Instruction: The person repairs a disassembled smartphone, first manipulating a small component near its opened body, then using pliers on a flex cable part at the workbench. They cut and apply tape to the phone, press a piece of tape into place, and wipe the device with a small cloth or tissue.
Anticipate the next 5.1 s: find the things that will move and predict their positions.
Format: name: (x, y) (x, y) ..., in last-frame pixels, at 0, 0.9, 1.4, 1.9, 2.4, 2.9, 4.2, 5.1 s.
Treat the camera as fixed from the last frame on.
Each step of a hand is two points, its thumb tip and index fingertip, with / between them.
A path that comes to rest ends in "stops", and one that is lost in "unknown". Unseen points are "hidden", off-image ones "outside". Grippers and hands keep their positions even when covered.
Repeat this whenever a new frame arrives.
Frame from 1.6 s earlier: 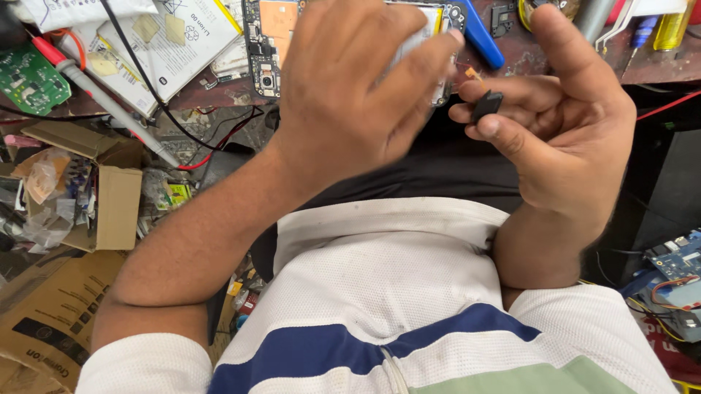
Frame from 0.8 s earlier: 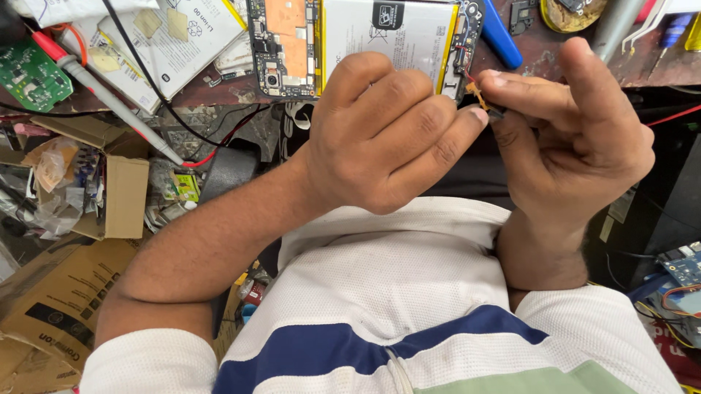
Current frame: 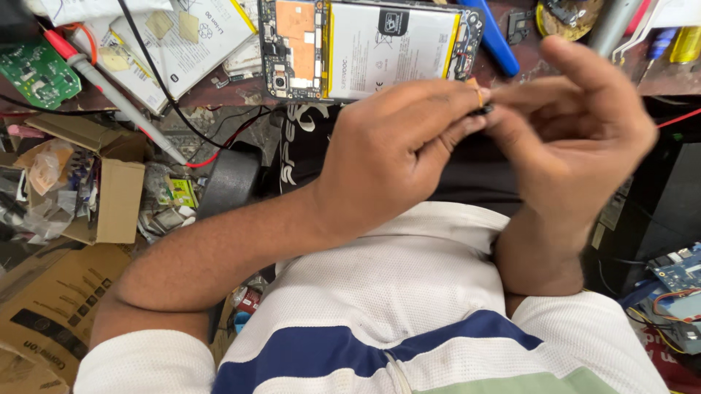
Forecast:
blue-handled cutting pliers: (495, 38) (551, 31) (590, 140) (503, 152) (503, 155) (499, 154) (498, 164) (491, 162)
left hand: (482, 124)/(475, 95) (457, 102)/(476, 87) (469, 122)/(478, 95) (446, 123)/(465, 88) (448, 128)/(470, 96) (446, 120)/(469, 87) (443, 126)/(466, 106) (441, 117)/(464, 102)
right hand: (500, 102)/(554, 49) (577, 108)/(615, 27) (609, 203)/(590, 123) (528, 187)/(501, 141) (521, 185)/(500, 140) (509, 182)/(498, 134) (489, 188)/(499, 136) (485, 187)/(491, 134)

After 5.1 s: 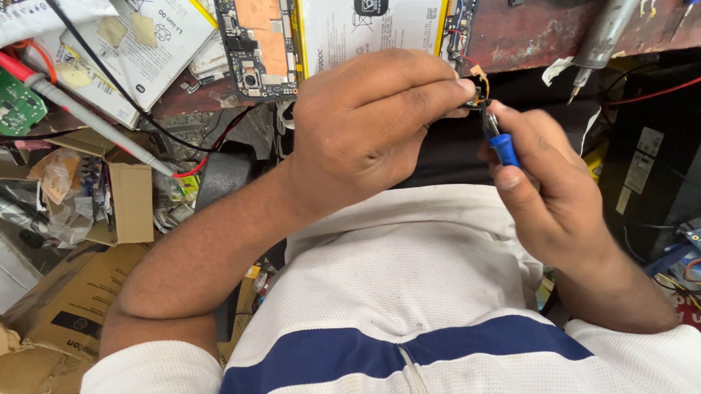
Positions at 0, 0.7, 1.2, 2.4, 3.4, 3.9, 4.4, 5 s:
small black speaker module with orange flex cable: (478, 96) (479, 103) (478, 105) (462, 105) (443, 106) (417, 96) (406, 85) (381, 45)
blue-handled cutting pliers: (499, 142) (503, 151) (501, 150) (502, 145) outside outside stops
left hand: (439, 98)/(463, 82) (448, 107)/(464, 90) (435, 105)/(464, 88) (430, 101)/(441, 91) (421, 123)/(429, 104) (415, 115)/(413, 76) (413, 101)/(393, 73) (384, 42)/(379, 21)
right hand: (495, 168)/(499, 109) (488, 172)/(507, 105) (489, 181)/(500, 109) (497, 181)/(487, 119) (491, 39)/outside (496, 69)/(505, 38) (411, 79)/(415, 51) (403, 75)/(413, 51)

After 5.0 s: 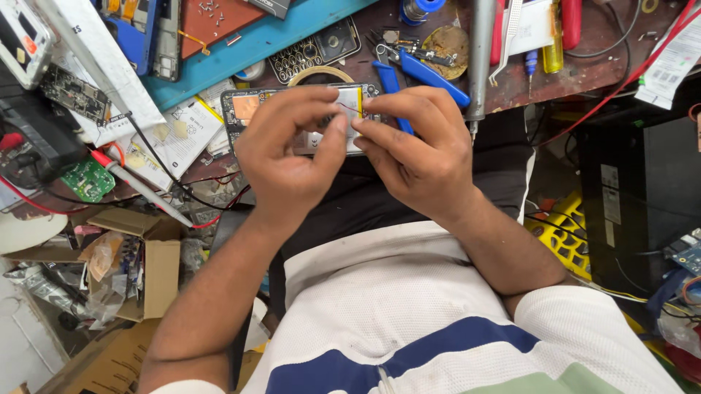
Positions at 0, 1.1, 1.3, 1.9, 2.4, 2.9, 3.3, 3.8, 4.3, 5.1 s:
small black speaker module with orange flex cable: (326, 118) hidden hidden hidden hidden hidden (297, 112) stops
opened smartphone with exposed battery: (307, 120) (307, 120) (314, 119) (325, 112) (333, 107) (308, 112) stops
roll of masking tape: (320, 77) (320, 77) (320, 77) (341, 117) (464, 69) (416, 89) (374, 126) (363, 130) (368, 121) (362, 127)
left hand: (340, 117)/(333, 105) (356, 160)/(328, 87) (355, 146)/(338, 82) unknown
right hand: (359, 138)/(358, 121) (436, 92)/(437, 81) (463, 78)/(458, 65) (382, 144)/(381, 133) (508, 125)/(522, 97) (424, 148)/(451, 124) (379, 179)/(402, 165) (392, 168)/(406, 161) (412, 153)/(417, 142) (379, 184)/(386, 145)

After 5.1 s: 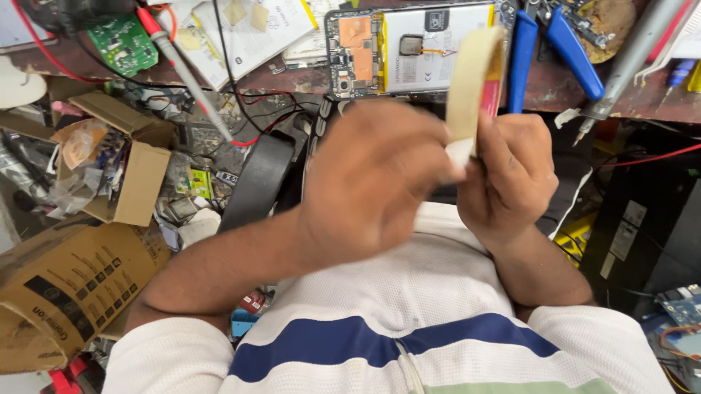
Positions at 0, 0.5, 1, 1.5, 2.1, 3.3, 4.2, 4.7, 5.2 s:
small black speaker module with orange flex cable: (411, 46) (411, 46) (411, 46) (411, 46) (411, 46) (411, 46) (415, 57) (441, 88) (444, 94)
roll of masking tape: (478, 88) (445, 153) (464, 146) (463, 138) (484, 122) (677, 35) stops
strip of masking tape: (459, 152) (398, 153) (397, 133) (394, 154) (384, 137) (417, 171) (469, 135) (467, 117) (468, 114)
left hand: (439, 166)/(443, 158) (372, 130)/(357, 125) (431, 164)/(359, 114) (429, 164)/(363, 138) (418, 154)/(356, 121) (431, 172)/(410, 170) (417, 63)/(407, 53) (433, 101)/(439, 67) (435, 109)/(444, 84)
right hand: (441, 157)/(471, 117) (423, 182)/(450, 139) (434, 176)/(471, 137) (418, 182)/(456, 149) (422, 170)/(434, 150) (421, 185)/(429, 161) (466, 133)/(475, 149) (466, 118)/(470, 134) (461, 115)/(473, 126)

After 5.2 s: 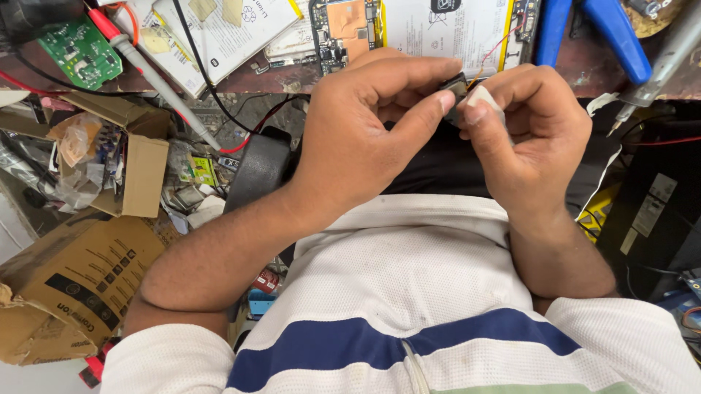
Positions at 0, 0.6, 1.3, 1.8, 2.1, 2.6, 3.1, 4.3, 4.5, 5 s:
small black speaker module with orange flex cable: (456, 86) (456, 34) (498, 13) outside (543, 3) (555, 31) hidden (525, 54) (523, 52) (509, 37)
strip of masking tape: (482, 101) (518, 102) (562, 65) (564, 36) (569, 29) (552, 40) (538, 109) (525, 115) (519, 110) (518, 58)
left hand: (445, 100)/(454, 69) (442, 44)/(453, 13) outside/(479, 0) (517, 16)/outside (523, 27)/outside (527, 47)/(554, 3) (516, 57)/(569, 44) (497, 106)/(502, 122) (499, 111)/(527, 127) (492, 65)/(501, 54)
right hand: (475, 102)/(489, 114) (506, 102)/(526, 100) (559, 51)/(562, 54) (561, 31)/(566, 31) (571, 30)/(573, 35) (564, 37)/(558, 54) (556, 49)/(548, 59) (536, 58)/(540, 81) (541, 64)/(534, 87) (515, 83)/(497, 87)

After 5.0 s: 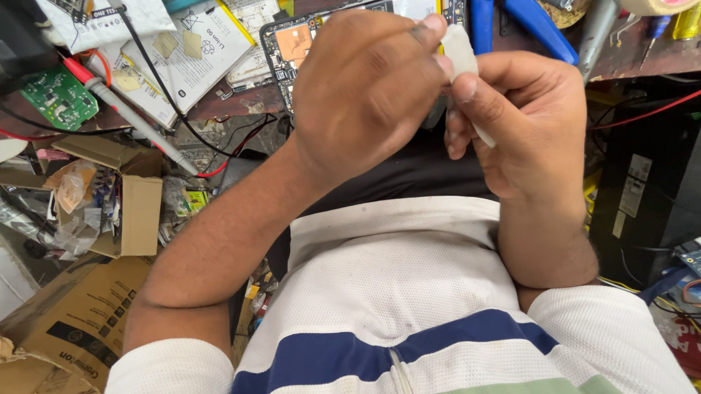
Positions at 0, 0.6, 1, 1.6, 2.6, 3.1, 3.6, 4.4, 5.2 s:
small black speaker module with orange flex cable: (447, 39) (429, 25) (434, 28) hidden hidden (495, 14) (506, 17) (454, 26) hidden
strip of masking tape: (461, 57) (450, 30) (452, 31) (463, 21) (476, 21) (504, 11) (516, 2) hidden hidden
left hand: (438, 66)/(435, 53) (423, 38)/(373, 4) (424, 38)/outside (454, 26)/(427, 37) (448, 18)/(434, 25) outside/(422, 36) (484, 1)/(468, 31) (476, 33)/(453, 33) (456, 32)/(453, 19)
right hand: (465, 80)/(452, 86) (451, 49)/(450, 59) (452, 46)/(459, 48) (467, 35)/(474, 35) (499, 37)/(500, 32) (520, 9)/(517, 45) (540, 5)/(530, 40) (471, 8)/(475, 25) (484, 15)/(488, 32)

